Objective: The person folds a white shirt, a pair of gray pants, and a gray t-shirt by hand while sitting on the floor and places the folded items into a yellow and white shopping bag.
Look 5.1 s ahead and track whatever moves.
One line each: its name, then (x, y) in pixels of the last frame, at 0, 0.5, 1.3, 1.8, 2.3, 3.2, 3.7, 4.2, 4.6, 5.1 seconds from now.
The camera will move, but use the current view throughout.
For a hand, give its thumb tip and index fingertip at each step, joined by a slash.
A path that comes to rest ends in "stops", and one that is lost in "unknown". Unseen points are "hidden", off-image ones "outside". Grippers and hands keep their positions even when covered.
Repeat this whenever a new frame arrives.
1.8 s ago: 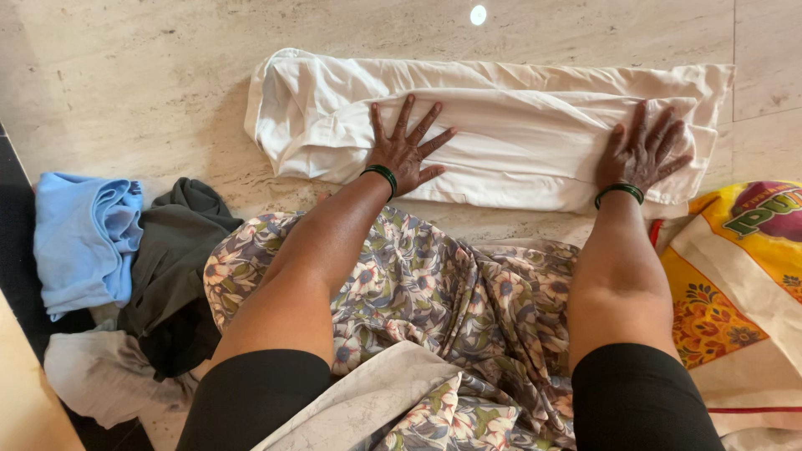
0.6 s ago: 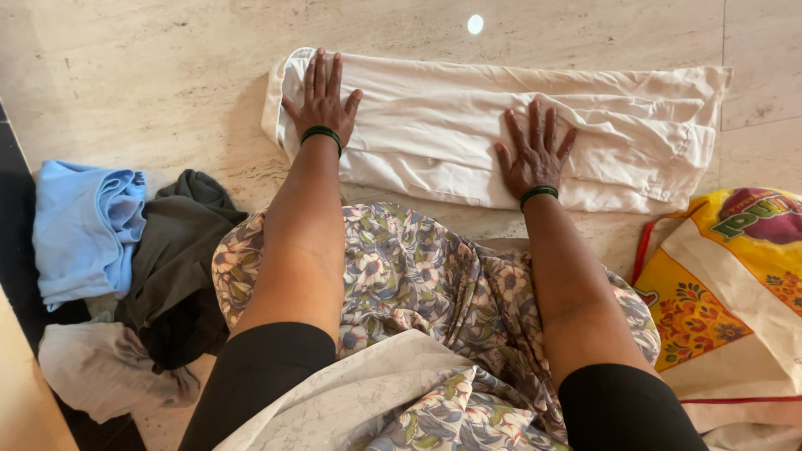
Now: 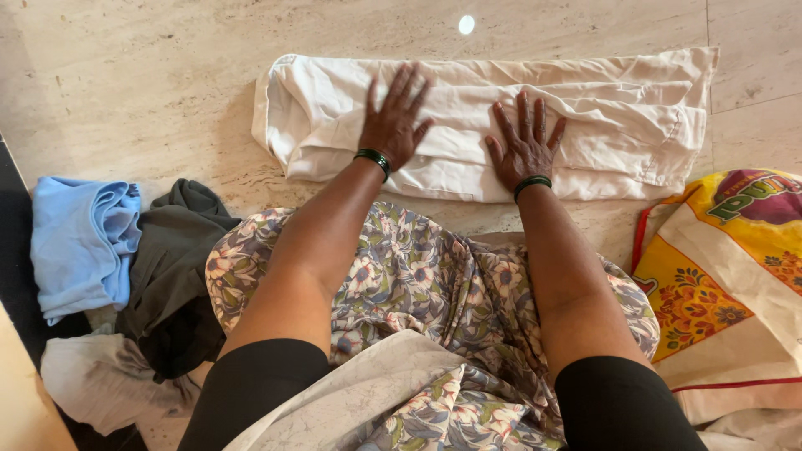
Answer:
white collared shirt: (482, 128) (483, 117) (495, 124) (485, 120) (542, 126) (599, 106) (604, 120) (484, 144) stops
left hand: (429, 115)/(427, 75) (432, 140)/(438, 104) (302, 96)/(244, 79) (280, 94)/(273, 95) (486, 159)/(487, 116) (448, 169)/(448, 128) (450, 171)/(447, 151) (426, 128)/(397, 81) (455, 193)/(441, 120) (452, 190)/(439, 117)
right hand: (489, 138)/(497, 104) (592, 104)/(616, 82) (443, 167)/(449, 129) (435, 173)/(441, 138) (424, 160)/(438, 120) (738, 121)/(775, 129) (503, 157)/(505, 135) (500, 130)/(498, 118) (490, 132)/(495, 119) (690, 88)/(697, 87)

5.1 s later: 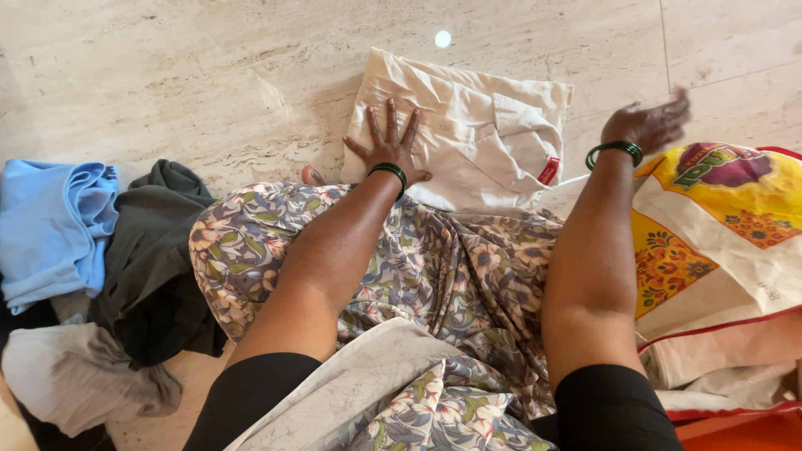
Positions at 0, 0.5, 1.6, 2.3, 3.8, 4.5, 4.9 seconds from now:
white collared shirt: (457, 133) (461, 135) (476, 127) (473, 131) (459, 126) (462, 129) (467, 129)
left hand: (431, 179)/(418, 110) (433, 180)/(420, 112) (439, 174)/(428, 117) (393, 123)/(377, 93) (425, 183)/(423, 107) (390, 131)/(355, 131) (409, 119)/(383, 101)
right hand: (642, 83)/(649, 82) (531, 136)/(558, 119) (438, 169)/(457, 112) (436, 161)/(445, 113) (485, 182)/(487, 112) (457, 171)/(463, 137) (433, 178)/(441, 136)

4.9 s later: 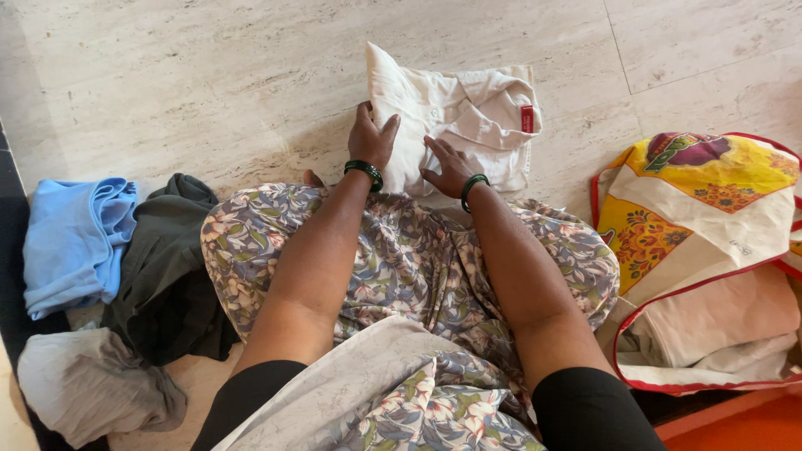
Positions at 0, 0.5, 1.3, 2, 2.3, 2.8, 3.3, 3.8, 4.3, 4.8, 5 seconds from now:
white collared shirt: (449, 125) (427, 131) (461, 130) (454, 130) (451, 126) (445, 129) (433, 128) (431, 132) (425, 138) (409, 144) (404, 153)
left hand: (397, 116)/(374, 104) (394, 114)/(371, 101) (439, 175)/(429, 136) (430, 195)/(448, 160) (386, 152)/(415, 124) (433, 129)/(436, 90) (423, 138)/(415, 104) (418, 143)/(410, 110) (411, 150)/(392, 120) (404, 101)/(438, 103) (399, 111)/(437, 110)
right hand: (423, 173)/(427, 136) (417, 154)/(411, 140) (494, 124)/(502, 122) (434, 137)/(444, 105) (454, 128)/(478, 108) (449, 125)/(459, 98) (438, 126)/(454, 104) (453, 142)/(499, 117) (443, 145)/(450, 134) (433, 236)/(427, 196) (441, 237)/(447, 200)

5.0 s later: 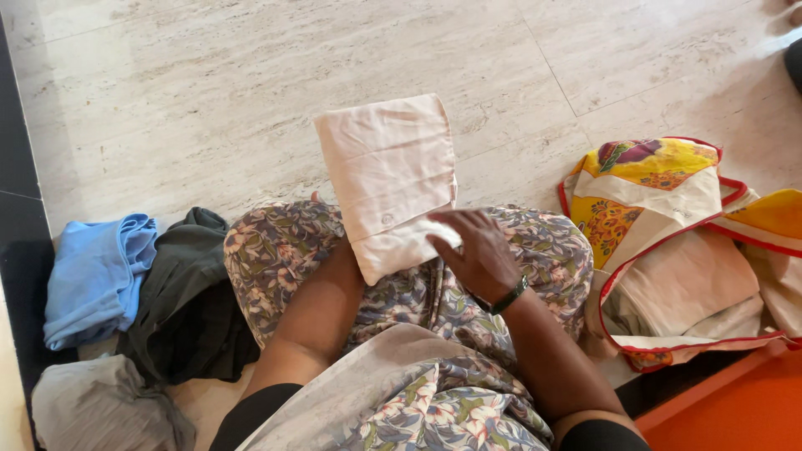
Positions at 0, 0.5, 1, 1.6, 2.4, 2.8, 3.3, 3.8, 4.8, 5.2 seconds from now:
white collared shirt: (388, 183) (409, 213) (416, 222) (513, 237) outside (753, 320) (705, 276) (674, 256) (671, 252) (655, 252)
yellow and white shopping bag: (674, 251) (674, 251) (674, 251) (674, 251) (674, 251) (674, 251) (696, 264) (702, 258) (698, 258) (705, 256)
left hand: (381, 146)/(413, 146) (390, 170)/(427, 169) (394, 171)/(432, 170) (431, 167)/(472, 172) (618, 279)/(622, 265) (617, 278)/(639, 268) (602, 251)/(620, 228) (588, 250)/(613, 211) (587, 256)/(612, 217) (591, 262)/(624, 228)
right hand: (426, 245)/(428, 214) (383, 232)/(383, 187) (452, 209)/(468, 186) (531, 236)/(512, 227) (763, 330)/(779, 315) (738, 339)/(751, 334) (669, 284)/(683, 280) (637, 266)/(659, 271) (635, 237)/(673, 228) (661, 218)/(694, 215)

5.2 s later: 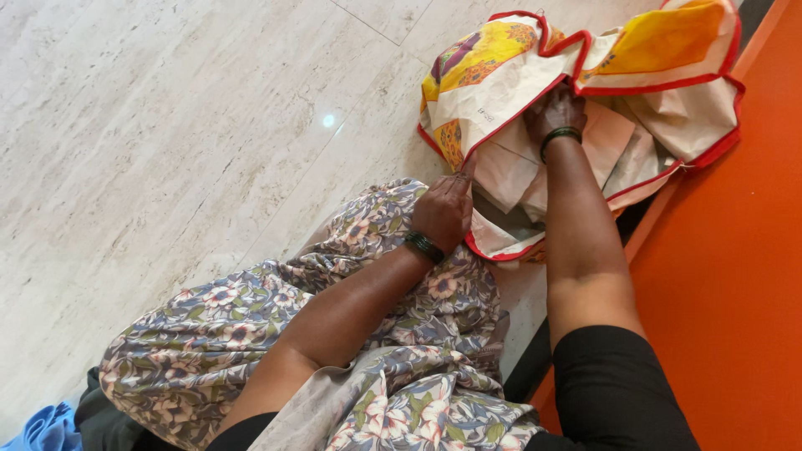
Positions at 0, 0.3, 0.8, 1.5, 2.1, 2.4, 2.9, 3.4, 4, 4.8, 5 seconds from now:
white collared shirt: (516, 153) (523, 154) (525, 151) (522, 147) (530, 140) (540, 132) stops
dark gray pants: (110, 420) (110, 420) (110, 420) (110, 420) (110, 420) (110, 420) (110, 420) (110, 420) outside (81, 420) (111, 305)
yellow and white shopping bag: (570, 123) (570, 130) (566, 125) (566, 124) (570, 126) (572, 124) (508, 134) stops
left hand: (468, 197)/(472, 152) (469, 195)/(474, 159) (468, 202)/(474, 155) (470, 200)/(478, 154) (471, 201)/(478, 154) (479, 207)/(488, 164) (301, 213)/(246, 172) (110, 391)/(88, 396) (193, 409)/(137, 408) (44, 368)/(22, 358) (56, 272)/(34, 248)
right hand: (527, 102)/(555, 79) (530, 87)/(554, 63) (522, 98)/(536, 66) (530, 64)/(558, 33) (500, 136)/(522, 105) (490, 179)/(497, 144) (516, 140)/(534, 112) (280, 237)/(262, 214) (290, 278)/(284, 267) (287, 283)/(280, 274) (294, 280)/(282, 272)

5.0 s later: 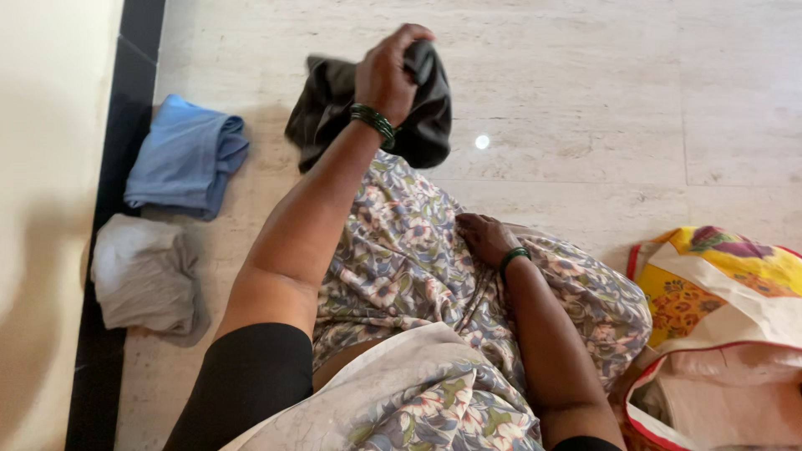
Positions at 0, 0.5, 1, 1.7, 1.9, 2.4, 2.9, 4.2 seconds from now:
dark gray pants: (373, 110) (556, 152) (556, 152) (561, 156) (555, 162) (557, 170) (563, 168) (540, 149)
left hand: (404, 61)/(428, 37) (495, 207)/(499, 210) (479, 214)/(481, 201) (480, 220)/(484, 205) (481, 218)/(484, 204) (495, 179)/(512, 129) (519, 184)/(521, 171) (467, 122)/(472, 111)
right hand: (464, 232)/(460, 216) (553, 193)/(584, 181) (532, 212)/(542, 193) (548, 193)/(597, 166) (552, 199)/(570, 185) (536, 216)/(541, 190) (513, 215)/(551, 160) (551, 198)/(571, 177)

